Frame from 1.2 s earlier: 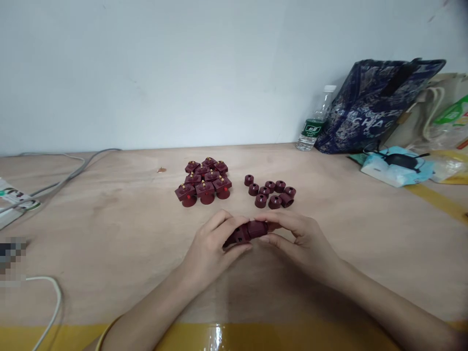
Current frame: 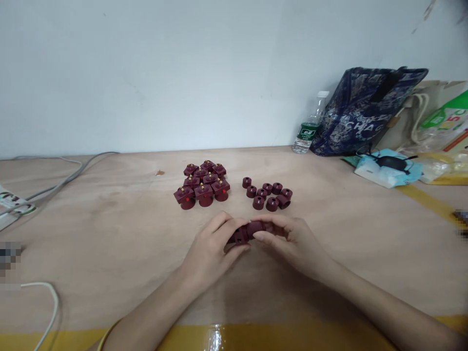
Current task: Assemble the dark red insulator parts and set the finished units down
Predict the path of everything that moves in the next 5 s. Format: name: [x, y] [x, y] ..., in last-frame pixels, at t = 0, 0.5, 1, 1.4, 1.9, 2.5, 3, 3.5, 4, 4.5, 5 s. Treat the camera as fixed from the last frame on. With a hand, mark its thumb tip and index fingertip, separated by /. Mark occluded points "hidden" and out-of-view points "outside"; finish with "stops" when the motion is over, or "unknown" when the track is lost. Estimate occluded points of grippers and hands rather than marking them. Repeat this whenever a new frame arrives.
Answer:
dark red insulator base: [238, 235] [241, 238] [263, 282] [268, 289] stops
dark red insulator base: [204, 195] [204, 195] [204, 195] [206, 192] [232, 224] [238, 231] [226, 240] [234, 304] stops
dark red insulator base: [221, 190] [221, 190] [221, 190] [221, 190] [221, 190] [221, 190] [221, 190] [221, 190] [233, 204] [238, 221] [242, 223]
dark red insulator cap: [255, 228] [257, 233] [272, 276] stops
dark red insulator cap: [272, 204] [272, 204] [273, 202] [273, 206] [258, 218] [255, 226] [233, 233] [235, 298] stops
dark red insulator cap: [258, 203] [258, 203] [258, 203] [258, 203] [258, 203] [258, 203] [258, 203] [258, 203] [265, 216] [256, 218] [259, 220]
left hand: [246, 244]/[251, 224] [247, 247]/[250, 226] [273, 331]/[263, 275] [209, 196]/[200, 185] [245, 232]/[241, 212] [249, 235]/[248, 220] [236, 251]/[237, 234] [214, 339]/[233, 256] [241, 206]/[235, 195] [253, 227]/[249, 210] [254, 229]/[249, 215]
right hand: [257, 233]/[250, 224] [256, 234]/[254, 231] [273, 207]/[268, 196] [275, 209]/[267, 197] [267, 223]/[255, 210] [256, 228]/[252, 222] [268, 211]/[260, 194] [276, 211]/[256, 198] [268, 220]/[260, 210] [265, 223]/[253, 209] [260, 228]/[254, 200]

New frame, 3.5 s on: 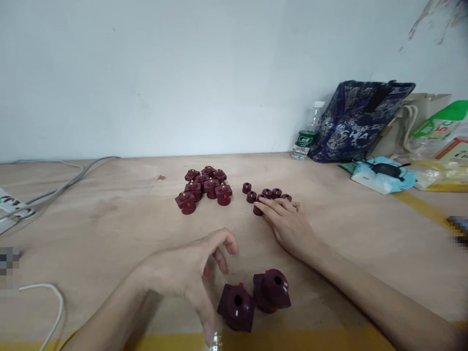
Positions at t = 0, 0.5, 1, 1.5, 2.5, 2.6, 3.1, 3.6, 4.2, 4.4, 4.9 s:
dark red insulator base: [224, 194] [234, 209] [239, 226] [243, 228] [262, 288] stops
dark red insulator base: [186, 203] [186, 203] [186, 203] [186, 203] [186, 203] [186, 195] [217, 213] [233, 225] [239, 228] [230, 231] [232, 273]
dark red insulator cap: [258, 209] [265, 222] [257, 223] [260, 225] [266, 278] stops
dark red insulator cap: [283, 207] [283, 207] [283, 207] [283, 207] [282, 206] [282, 207] [251, 240] [250, 219] [252, 224] [232, 221] [231, 262]
left hand: [217, 346]/[235, 261] [242, 212]/[236, 200] [253, 233]/[249, 216] [255, 235]/[250, 220] [236, 224]/[234, 218] [206, 195]/[196, 188] [228, 221]/[223, 206] [249, 235]/[245, 213] [249, 238]/[247, 219] [245, 251]/[241, 227] [197, 192]/[187, 181]
right hand: [276, 217]/[256, 204] [268, 226]/[261, 216] [265, 228]/[254, 215] [261, 233]/[255, 205] [286, 215]/[281, 211] [283, 210]/[280, 200] [253, 250]/[241, 228] [254, 225]/[248, 212] [256, 220]/[252, 200] [269, 208]/[266, 194] [267, 210]/[256, 197]

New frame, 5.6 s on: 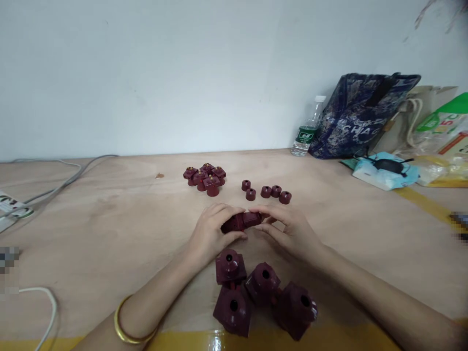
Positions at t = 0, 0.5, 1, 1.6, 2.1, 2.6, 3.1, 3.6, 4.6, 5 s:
dark red insulator base: [233, 223] [235, 226] [233, 219] [253, 253] stops
dark red insulator base: [212, 186] [212, 186] [212, 186] [210, 185] [224, 204] [230, 212] [232, 213] [225, 242] stops
dark red insulator base: [201, 180] [201, 180] [201, 180] [201, 180] [201, 180] [201, 180] [201, 180] [201, 180] [227, 207] [228, 206]
dark red insulator cap: [252, 219] [252, 222] [245, 214] [255, 243] stops
dark red insulator cap: [251, 194] [251, 194] [251, 194] [250, 194] [253, 199] [246, 207] [248, 209] [226, 232] stops
dark red insulator cap: [265, 191] [265, 191] [265, 191] [265, 191] [265, 191] [265, 191] [265, 191] [266, 191] [242, 202] [245, 205]
left hand: [248, 236]/[246, 212] [247, 235]/[247, 215] [248, 229]/[245, 211] [223, 190]/[216, 179] [232, 209]/[230, 197] [238, 216]/[241, 202] [241, 219]/[242, 205] [214, 224]/[229, 232] [240, 213]/[239, 199] [238, 213]/[237, 199]
right hand: [259, 224]/[247, 212] [252, 225]/[254, 218] [257, 213]/[253, 194] [259, 197]/[249, 186] [255, 206]/[250, 190] [248, 212]/[244, 202] [245, 213]/[247, 211] [266, 191]/[263, 182] [247, 207]/[238, 196] [244, 213]/[235, 191]

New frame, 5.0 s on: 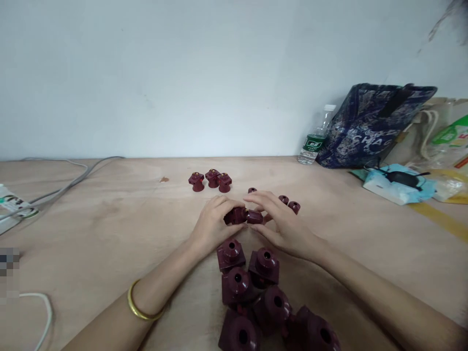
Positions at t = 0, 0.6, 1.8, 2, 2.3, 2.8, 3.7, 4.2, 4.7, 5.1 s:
dark red insulator base: [235, 215] [237, 216] [277, 252] stops
dark red insulator base: [224, 182] [224, 182] [224, 182] [225, 180] [230, 199] [233, 213] [248, 221] [253, 240] stops
dark red insulator base: [197, 181] [197, 181] [197, 181] [197, 181] [197, 181] [197, 181] [197, 181] [196, 179] [234, 202] [238, 206]
dark red insulator cap: [254, 216] [251, 215] [281, 241] stops
dark red insulator cap: [252, 191] [252, 191] [252, 191] [251, 198] [257, 208] [250, 206] [250, 212] [254, 230] stops
dark red insulator cap: [283, 200] [283, 200] [283, 200] [283, 200] [283, 200] hidden hidden [279, 195] [251, 199] [253, 203]
left hand: [245, 223]/[244, 208] [249, 223]/[248, 209] [248, 199]/[256, 210] [234, 182]/[226, 169] [237, 202]/[232, 189] [242, 218]/[246, 201] [250, 232]/[254, 211] [207, 183]/[190, 171] [240, 207]/[243, 193] [245, 213]/[246, 200]
right hand: [252, 223]/[243, 200] [248, 214]/[252, 197] [257, 194]/[248, 183] [253, 201]/[246, 195] [254, 213]/[251, 203] [256, 213]/[243, 201] [263, 196]/[260, 191] [277, 199]/[271, 194] [256, 203]/[248, 191] [251, 204]/[259, 208]

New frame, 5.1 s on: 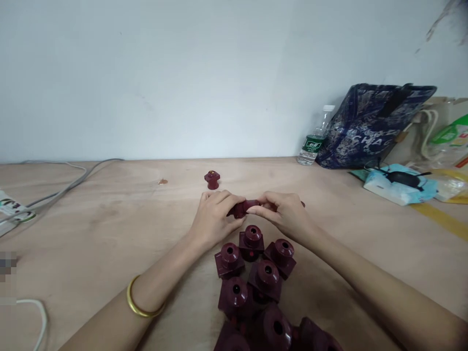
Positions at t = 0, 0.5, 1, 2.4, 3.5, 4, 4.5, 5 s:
dark red insulator base: [280, 259] [280, 259] [280, 259] [280, 259] [280, 259] [280, 259] [280, 259] [242, 211]
dark red insulator base: [252, 245] [252, 245] [252, 245] [252, 245] [252, 246] [240, 206] [207, 186] [202, 180]
dark red insulator base: [237, 209] [241, 211] hidden [203, 303] stops
dark red insulator base: [212, 179] [212, 179] [212, 179] [233, 211] [199, 268] stops
dark red insulator cap: [284, 248] [284, 248] [284, 248] [284, 248] [284, 248] [284, 248] [284, 248] [256, 206]
dark red insulator cap: [253, 233] [253, 233] [253, 233] [253, 233] [254, 235] [258, 201] [280, 210] [280, 210]
dark red insulator cap: [252, 206] [255, 210] hidden [200, 294] stops
dark red insulator cap: [302, 204] [302, 204] [302, 204] [247, 208] [196, 259] stops
right hand: [250, 207]/[258, 210] [250, 203]/[259, 210] [284, 190]/[287, 188] [246, 208]/[256, 214] [254, 229]/[251, 221] [256, 202]/[255, 202] [286, 239]/[270, 217] [256, 202]/[256, 203]

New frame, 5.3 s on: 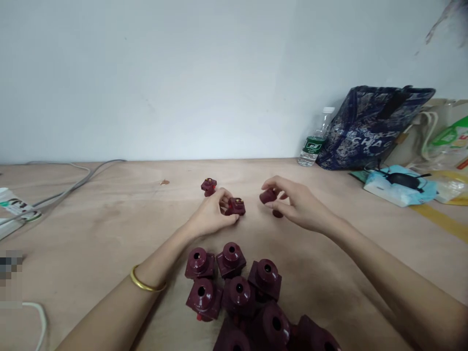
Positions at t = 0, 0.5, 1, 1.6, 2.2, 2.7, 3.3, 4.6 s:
dark red insulator base: [238, 298] [238, 298] [238, 298] [238, 298] [238, 298] [238, 298] [233, 247] [205, 195]
dark red insulator base: [265, 280] [265, 280] [240, 216] [217, 192] stops
dark red insulator base: [231, 262] [231, 262] [231, 262] [231, 262] [232, 215] [192, 196] [193, 188] [193, 188]
dark red insulator base: [234, 207] [215, 191] [214, 184] stops
dark red insulator cap: [240, 290] [240, 290] [240, 290] [240, 290] [240, 290] [240, 290] [245, 236] [250, 222]
dark red insulator cap: [268, 269] [268, 269] [254, 216] [258, 216] hidden hidden [264, 208] [264, 208]
dark red insulator cap: [231, 252] [231, 252] [231, 252] [231, 252] [247, 213] [253, 225] hidden [254, 212]
dark red insulator cap: [268, 196] [267, 214] stops
left hand: [239, 216]/[236, 204] [228, 198]/[220, 185] [255, 230]/[251, 214] [223, 198]/[208, 185] [245, 226]/[244, 207] [204, 198]/[196, 188] [217, 201]/[218, 197] [211, 203]/[194, 182]
right hand: [268, 206]/[261, 201] [262, 267]/[253, 250] [253, 211]/[251, 212] [258, 223]/[250, 212] [249, 207]/[246, 211] [254, 227]/[248, 220] [245, 242]/[240, 239] [205, 281]/[190, 248]

